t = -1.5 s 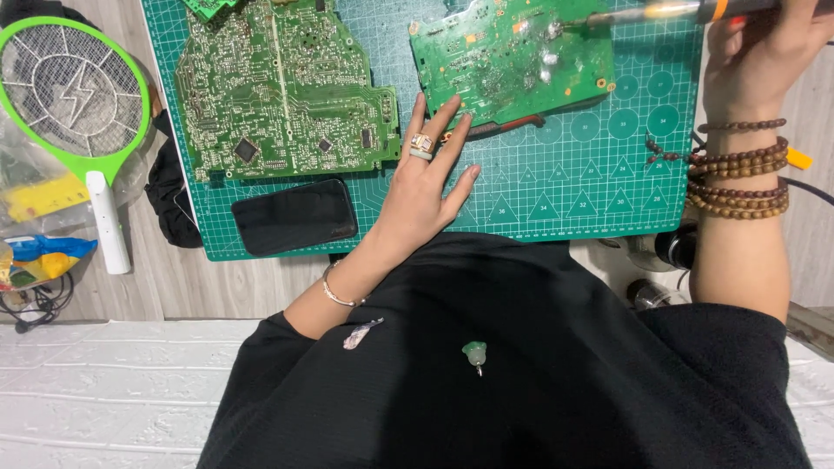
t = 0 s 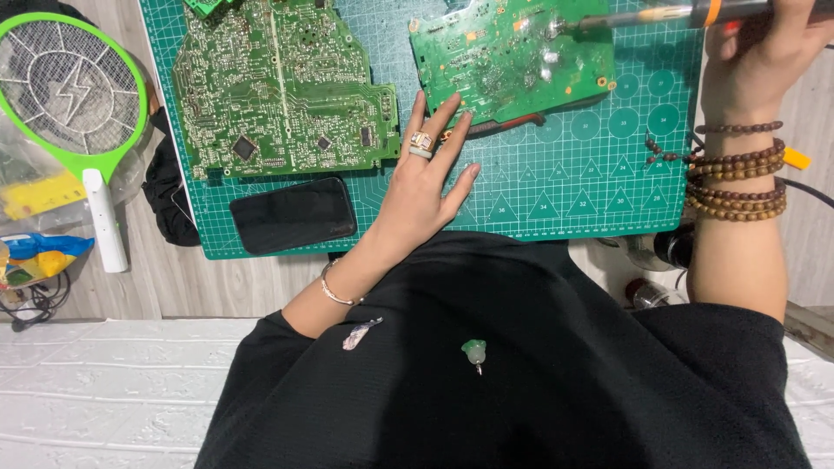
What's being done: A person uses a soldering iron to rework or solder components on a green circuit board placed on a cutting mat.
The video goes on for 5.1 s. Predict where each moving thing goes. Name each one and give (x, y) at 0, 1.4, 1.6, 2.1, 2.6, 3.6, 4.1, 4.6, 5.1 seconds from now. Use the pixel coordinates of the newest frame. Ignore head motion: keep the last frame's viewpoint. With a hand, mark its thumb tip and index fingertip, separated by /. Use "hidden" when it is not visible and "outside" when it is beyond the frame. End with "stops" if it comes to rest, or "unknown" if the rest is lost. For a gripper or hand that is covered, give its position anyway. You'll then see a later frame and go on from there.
black and orange soldering iron: (711, 12) (721, 11) (720, 11) (721, 14) (715, 15) (717, 13) (711, 22) (701, 34) (691, 40)
right hand: outside outside/(766, 13) outside/(768, 15) outside/(771, 20) outside/(783, 8) outside/(769, 17) outside/(760, 7) (790, 5)/(750, 19) (776, 17)/(741, 22)

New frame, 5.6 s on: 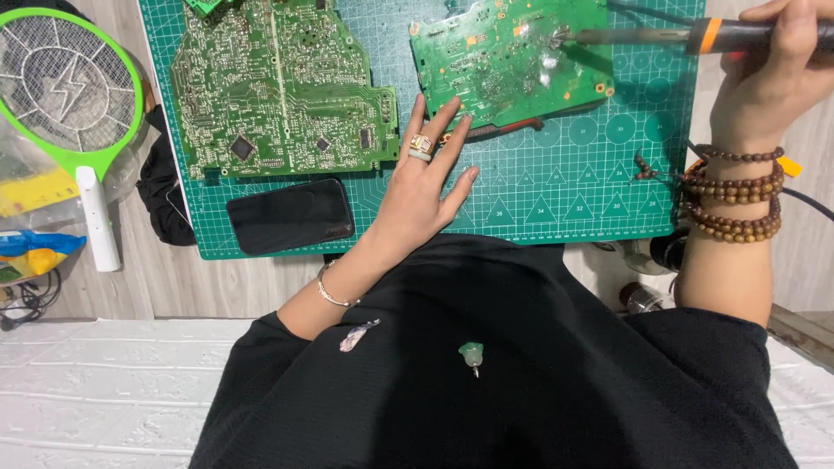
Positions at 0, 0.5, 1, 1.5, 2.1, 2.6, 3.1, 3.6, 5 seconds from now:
black and orange soldering iron: (709, 35) (705, 31) (700, 27) (713, 22) (704, 23) (728, 12) (729, 14) (728, 16) (709, 20)
right hand: (799, 7)/(757, 21) (791, 4)/(752, 17) (782, 1)/(758, 25) outside/(770, 33) outside/(762, 29) outside/(777, 14) outside/(778, 22) outside/(774, 37) outside/(758, 40)

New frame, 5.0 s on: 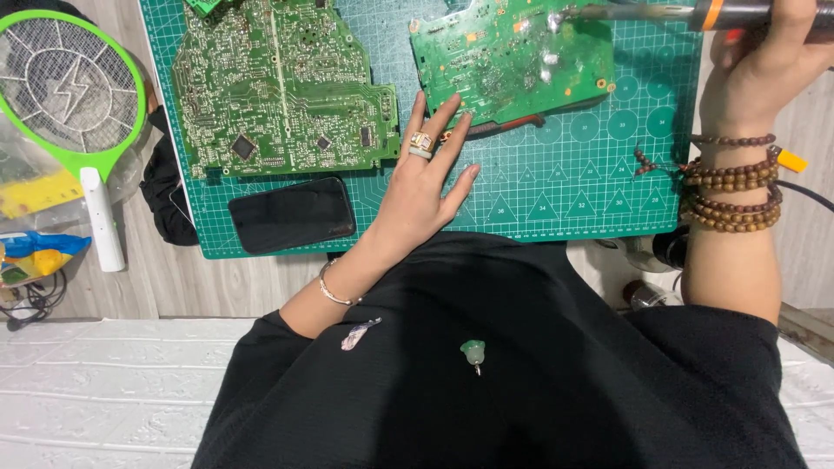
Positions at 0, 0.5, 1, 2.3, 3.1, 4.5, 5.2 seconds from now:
black and orange soldering iron: (711, 14) (712, 22) (719, 21) (738, 15) (715, 20) (716, 12) (709, 16)
right hand: outside/(762, 33) outside/(759, 22) outside/(763, 20) outside/(770, 9) outside/(755, 12) outside/(747, 7) outside/(745, 10)

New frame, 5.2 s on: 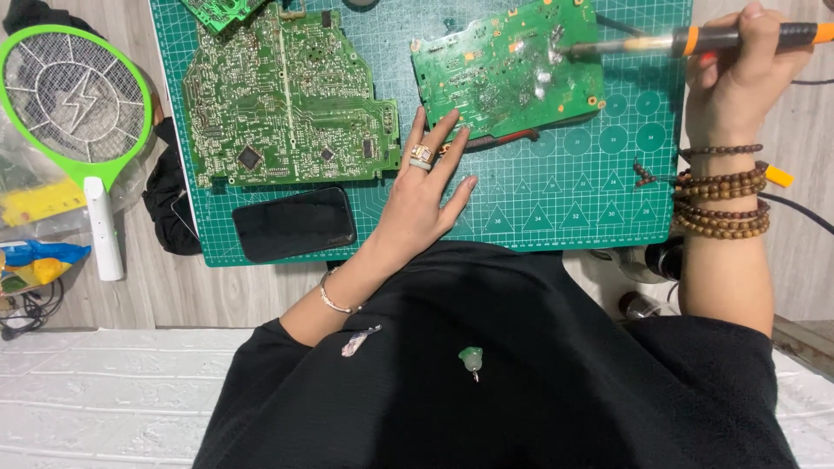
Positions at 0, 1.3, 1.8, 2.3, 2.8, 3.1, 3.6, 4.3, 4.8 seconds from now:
black and orange soldering iron: (691, 40) (704, 37) (703, 41) (708, 42) (706, 47) (704, 44) (711, 42) (705, 43) (727, 31)
right hand: (752, 5)/(724, 35) (770, 7)/(733, 36) (772, 8)/(732, 39) (775, 11)/(736, 41) (768, 12)/(735, 46) (764, 8)/(737, 53) (770, 8)/(745, 65) (763, 14)/(744, 56) (784, 11)/(742, 43)

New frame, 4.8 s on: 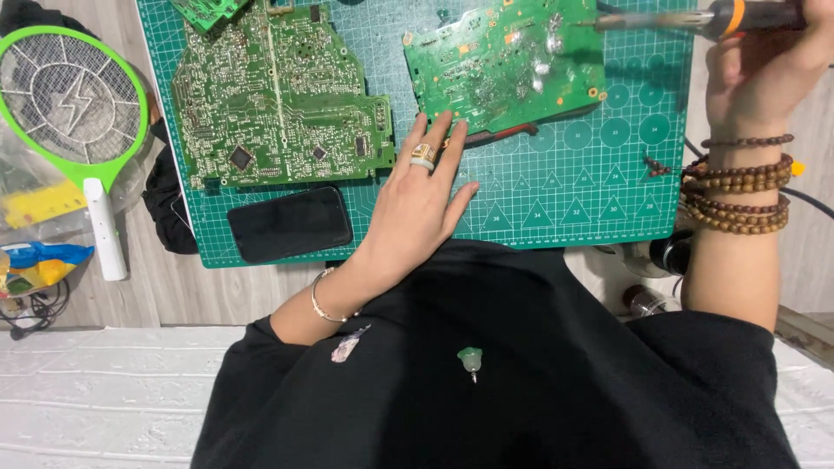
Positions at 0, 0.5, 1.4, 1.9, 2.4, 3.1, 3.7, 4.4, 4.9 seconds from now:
black and orange soldering iron: (735, 16) (710, 31) (712, 35) (714, 34) (709, 30) (709, 33) (707, 34) (695, 35) (663, 35)
left hand: (477, 180)/(464, 124) (503, 137)/(484, 72) (472, 135)/(496, 95) (425, 150)/(504, 97) (423, 155)/(504, 97) (427, 151)/(504, 97) (435, 143)/(506, 96) (458, 137)/(506, 95) (434, 146)/(505, 96)
right hand: outside/(751, 27) outside/(749, 33) outside/(756, 25) outside/(759, 28) outside/(743, 34) (790, 1)/(762, 20) (789, 4)/(760, 20) outside/(731, 31) (737, 0)/(695, 28)

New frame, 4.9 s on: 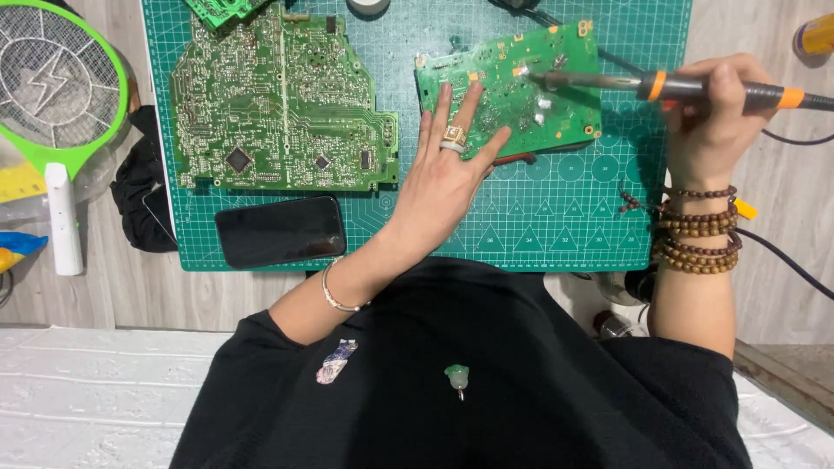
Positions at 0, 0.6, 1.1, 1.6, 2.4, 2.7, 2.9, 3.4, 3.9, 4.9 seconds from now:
black and orange soldering iron: (657, 86) (659, 88) (659, 88) (699, 88) (700, 89) (706, 88) (706, 86) (704, 89) stops
left hand: (436, 165)/(512, 126) (441, 164)/(511, 126) (436, 165)/(513, 124) (437, 166)/(513, 125) (448, 162)/(512, 125) (447, 162)/(512, 125) (446, 161)/(513, 125) (439, 165)/(512, 126) (442, 165)/(511, 126) (458, 161)/(513, 125)
right hand: (724, 65)/(684, 83) (723, 69)/(686, 85) (722, 69)/(685, 84) (769, 68)/(728, 92) (766, 65)/(731, 90) (774, 67)/(732, 91) (770, 64)/(734, 91) (768, 65)/(729, 90) (763, 66)/(728, 92) (764, 63)/(722, 88)

